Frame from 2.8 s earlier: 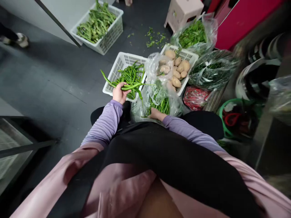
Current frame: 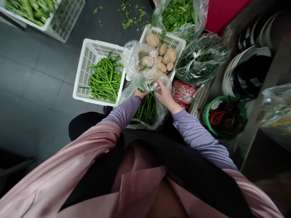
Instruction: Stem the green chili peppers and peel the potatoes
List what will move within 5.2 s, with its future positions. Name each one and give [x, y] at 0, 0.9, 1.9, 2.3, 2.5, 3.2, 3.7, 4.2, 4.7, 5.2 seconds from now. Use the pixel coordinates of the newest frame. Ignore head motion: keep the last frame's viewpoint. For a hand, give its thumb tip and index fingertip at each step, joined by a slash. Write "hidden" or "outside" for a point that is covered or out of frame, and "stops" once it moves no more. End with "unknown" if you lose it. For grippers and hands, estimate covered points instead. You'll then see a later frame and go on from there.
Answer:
bunch of long green chili peppers: [146, 90] [147, 99] [141, 93] [131, 97] [128, 101] [122, 101] [121, 100] [120, 99] [123, 98] [123, 92]
clear plastic bag of green chilies: [145, 104] [146, 107] [141, 112] stops
left hand: [150, 93]/[146, 88] [150, 109]/[148, 104] [149, 106]/[148, 97] [142, 106]/[140, 94] [135, 106]/[135, 97] [127, 103]/[128, 97] [128, 106]/[130, 95] [130, 105]/[132, 94] [132, 102]/[132, 87] [126, 87]/[130, 86]
right hand: [156, 92]/[156, 79] [160, 88]/[161, 72] [147, 101]/[146, 93] [137, 111]/[136, 95] [137, 103]/[133, 98] [129, 100]/[129, 95] [129, 92]/[129, 95] unknown

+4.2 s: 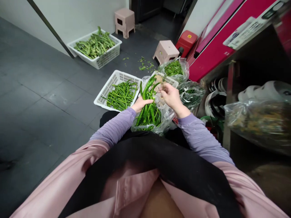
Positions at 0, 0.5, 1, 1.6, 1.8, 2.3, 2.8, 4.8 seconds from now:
bunch of long green chili peppers: [147, 98] [147, 99] [147, 96] [142, 94] [142, 94] [139, 92] [147, 97] [128, 91]
left hand: [154, 101]/[153, 98] [155, 100]/[153, 94] [151, 93]/[151, 94] [139, 84]/[143, 87] [137, 83]/[142, 86] [140, 84]/[144, 86] [148, 90]/[152, 90] [122, 74]/[127, 79]

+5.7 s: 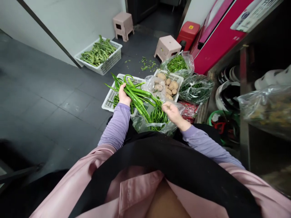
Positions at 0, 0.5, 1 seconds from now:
bunch of long green chili peppers: [134, 94] [139, 101] [137, 100]
left hand: [124, 79]/[127, 83] [130, 88]/[130, 89] [132, 87]/[132, 89]
right hand: [162, 104]/[161, 109] [151, 103]/[154, 104] [149, 112]/[151, 111]

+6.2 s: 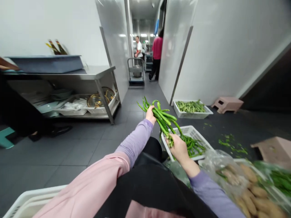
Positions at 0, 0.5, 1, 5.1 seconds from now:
bunch of long green chili peppers: [161, 117] [162, 119] [161, 114] [188, 140]
clear plastic bag of green chilies: [179, 172] [179, 172] [179, 172] [207, 183]
left hand: [154, 105]/[154, 107] [156, 108]/[154, 110] [155, 106]/[153, 109] [192, 126]/[189, 124]
right hand: [166, 137]/[166, 134] [167, 141]/[166, 137] [166, 139]/[167, 140] [196, 199]/[195, 204]

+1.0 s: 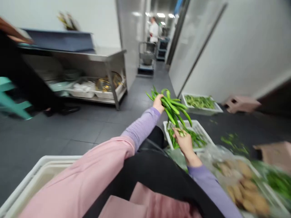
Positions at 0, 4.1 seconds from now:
bunch of long green chili peppers: [170, 107] [192, 136]
clear plastic bag of green chilies: [179, 159] [205, 176]
left hand: [166, 97]/[164, 99] [199, 122]/[197, 121]
right hand: [173, 129]/[174, 131] [191, 187]/[189, 191]

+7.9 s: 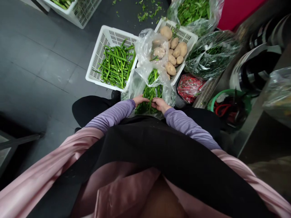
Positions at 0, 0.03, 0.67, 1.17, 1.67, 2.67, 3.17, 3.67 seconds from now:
clear plastic bag of green chilies: [148, 91] [148, 91] [148, 91] [148, 91] [148, 91] [149, 95] [148, 100] [145, 101]
small bunch of green chili peppers: [150, 91] [150, 90] [146, 94] [145, 94] [146, 91] [151, 93] [144, 69] [150, 69]
left hand: [150, 101]/[149, 99] [150, 101]/[150, 99] [148, 97]/[148, 96] [146, 94]/[145, 93] [151, 88]/[151, 87] [151, 107]/[147, 100] [149, 85]/[144, 76] [150, 87]/[148, 73]
right hand: [151, 102]/[150, 100] [150, 102]/[149, 100] [144, 101]/[146, 99] [143, 104]/[144, 101] [147, 88]/[148, 88] [165, 68]/[164, 65] [174, 60]/[172, 66] [171, 6]/[171, 23]

